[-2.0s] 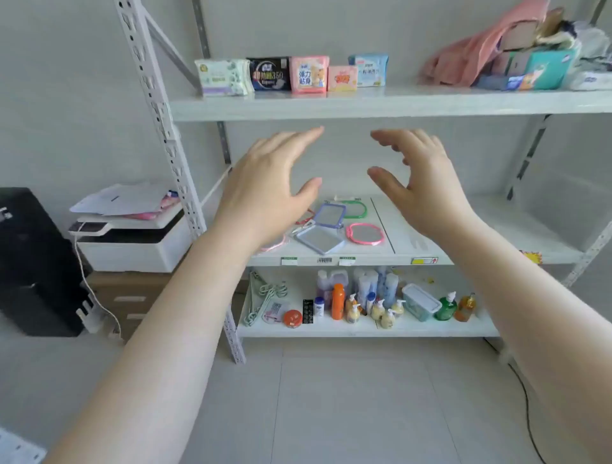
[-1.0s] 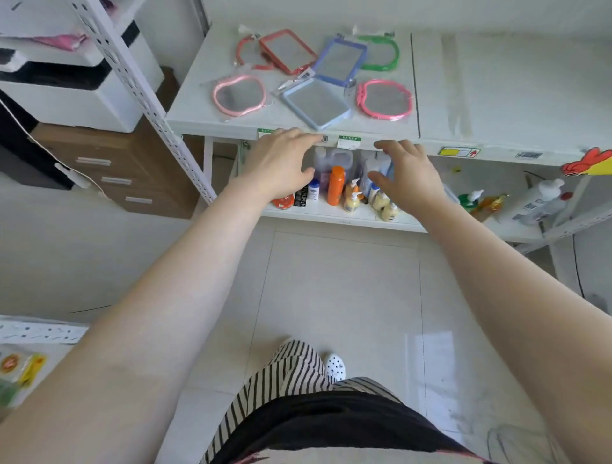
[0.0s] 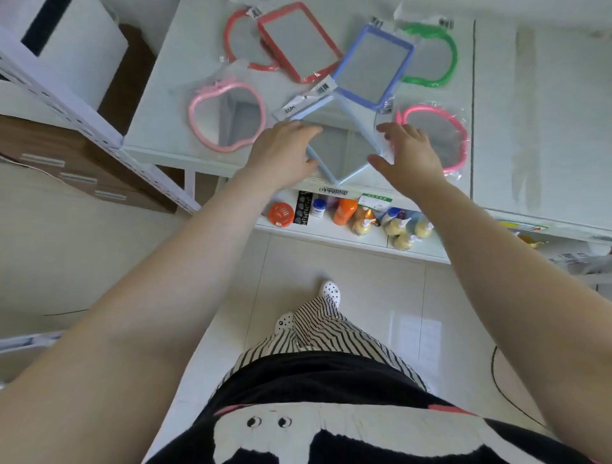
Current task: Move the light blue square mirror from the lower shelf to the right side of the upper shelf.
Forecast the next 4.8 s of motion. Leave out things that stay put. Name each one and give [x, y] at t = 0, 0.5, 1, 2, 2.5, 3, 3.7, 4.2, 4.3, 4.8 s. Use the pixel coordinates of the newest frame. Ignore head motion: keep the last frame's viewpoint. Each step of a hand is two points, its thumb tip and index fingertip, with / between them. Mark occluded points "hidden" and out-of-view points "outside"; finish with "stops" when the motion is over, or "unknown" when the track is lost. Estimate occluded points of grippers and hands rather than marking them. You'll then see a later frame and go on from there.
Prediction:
light blue square mirror: [338, 137] [332, 136] [328, 143] [502, 228] outside outside outside outside outside outside
left hand: [314, 156]/[320, 122] [334, 153]/[304, 146] [319, 163]/[313, 157] [455, 246]/[456, 224] outside outside outside outside outside outside
right hand: [371, 156]/[381, 127] [362, 147]/[371, 124] [356, 150]/[366, 138] [514, 264]/[514, 269] outside outside outside outside outside outside

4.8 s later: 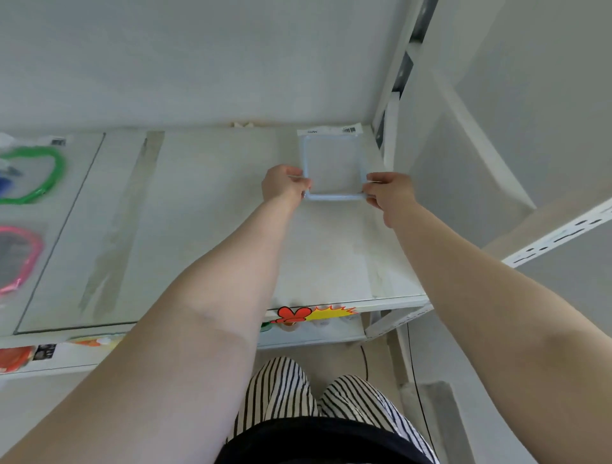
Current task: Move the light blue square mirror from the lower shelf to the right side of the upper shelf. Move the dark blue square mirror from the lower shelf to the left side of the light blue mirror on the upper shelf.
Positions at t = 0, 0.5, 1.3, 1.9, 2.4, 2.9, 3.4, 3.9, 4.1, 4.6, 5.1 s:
light blue square mirror: [334, 166] [348, 155] stops
dark blue square mirror: [5, 180] [5, 180] [5, 180] [5, 180] [5, 180] [5, 180] [5, 180] [5, 180] [5, 180] [5, 180] [3, 197]
left hand: [310, 185]/[301, 178] [328, 177]/[328, 171] [327, 173]/[319, 167] [282, 205]/[275, 179] [111, 328]/[106, 288] outside outside outside outside outside outside
right hand: [362, 190]/[365, 179] [370, 176]/[373, 168] [370, 174]/[374, 170] [325, 203]/[328, 185] [172, 310]/[170, 278] outside outside outside outside outside outside

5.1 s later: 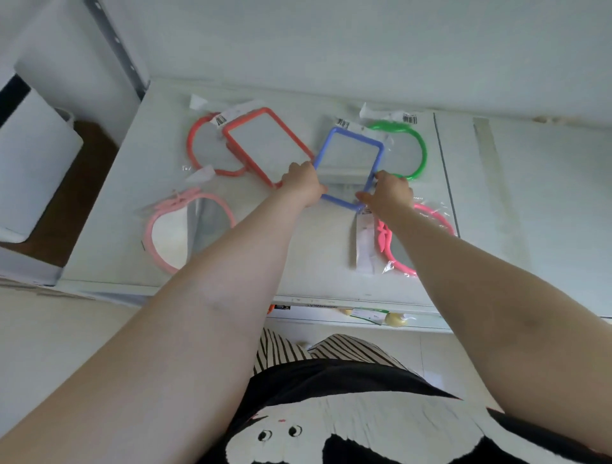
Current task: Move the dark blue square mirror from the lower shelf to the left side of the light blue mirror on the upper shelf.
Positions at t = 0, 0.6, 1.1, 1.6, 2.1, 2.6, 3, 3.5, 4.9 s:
dark blue square mirror: [347, 167] [350, 163] [351, 234] [461, 312] outside outside outside outside outside
left hand: [325, 187]/[311, 172] [330, 201]/[324, 187] [318, 281]/[311, 271] [421, 359]/[413, 328] outside outside outside outside outside
right hand: [358, 193]/[373, 184] [374, 188]/[389, 181] [374, 282]/[388, 275] [487, 377]/[494, 374] outside outside outside outside outside

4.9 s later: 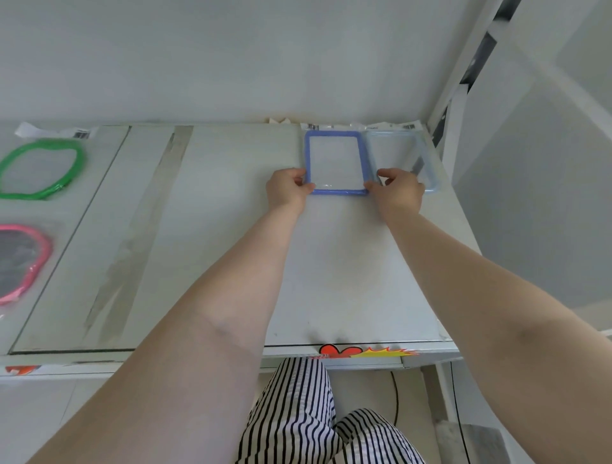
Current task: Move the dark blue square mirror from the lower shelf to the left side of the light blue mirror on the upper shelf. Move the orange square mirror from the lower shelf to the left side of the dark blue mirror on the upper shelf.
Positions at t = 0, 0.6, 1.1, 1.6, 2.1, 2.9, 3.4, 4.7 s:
left hand: [314, 184]/[302, 171] [319, 187]/[306, 172] [307, 191]/[289, 169] [145, 323]/[145, 272] outside outside outside outside
right hand: [367, 180]/[381, 169] [364, 180]/[380, 170] [361, 188]/[378, 173] [224, 305]/[219, 265] outside outside outside outside

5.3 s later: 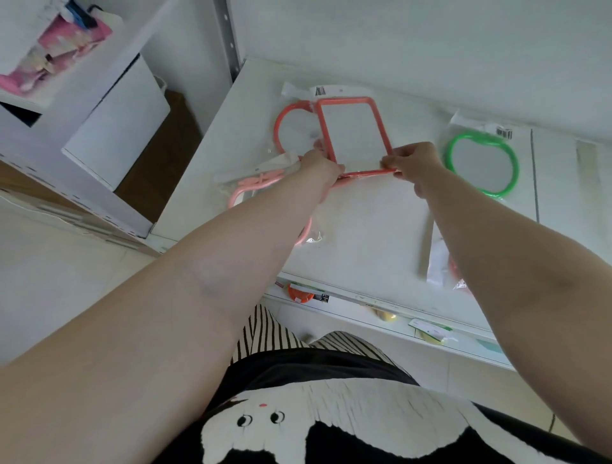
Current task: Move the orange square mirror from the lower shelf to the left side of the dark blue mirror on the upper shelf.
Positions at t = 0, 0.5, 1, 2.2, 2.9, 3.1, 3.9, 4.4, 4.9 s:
orange square mirror: [355, 137] [383, 149] [466, 290] outside outside outside outside outside outside
left hand: [344, 172]/[342, 161] [345, 192]/[345, 183] [411, 336]/[421, 321] outside outside outside outside outside outside
right hand: [381, 163]/[389, 159] [405, 197]/[419, 195] [482, 372]/[499, 377] outside outside outside outside outside outside

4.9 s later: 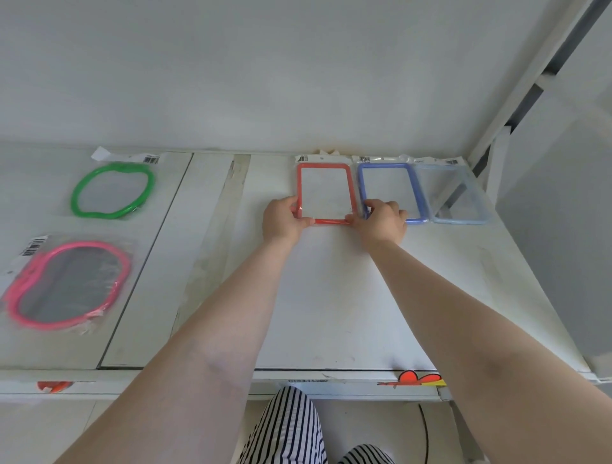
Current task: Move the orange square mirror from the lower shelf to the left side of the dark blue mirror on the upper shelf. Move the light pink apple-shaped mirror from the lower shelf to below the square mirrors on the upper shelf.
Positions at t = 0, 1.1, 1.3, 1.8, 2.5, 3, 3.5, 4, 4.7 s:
left hand: [314, 222]/[305, 205] [232, 281]/[235, 245] [175, 311]/[187, 268] outside outside outside outside outside outside
right hand: [349, 213]/[368, 201] [295, 269]/[301, 241] [251, 308]/[250, 272] outside outside outside outside outside outside

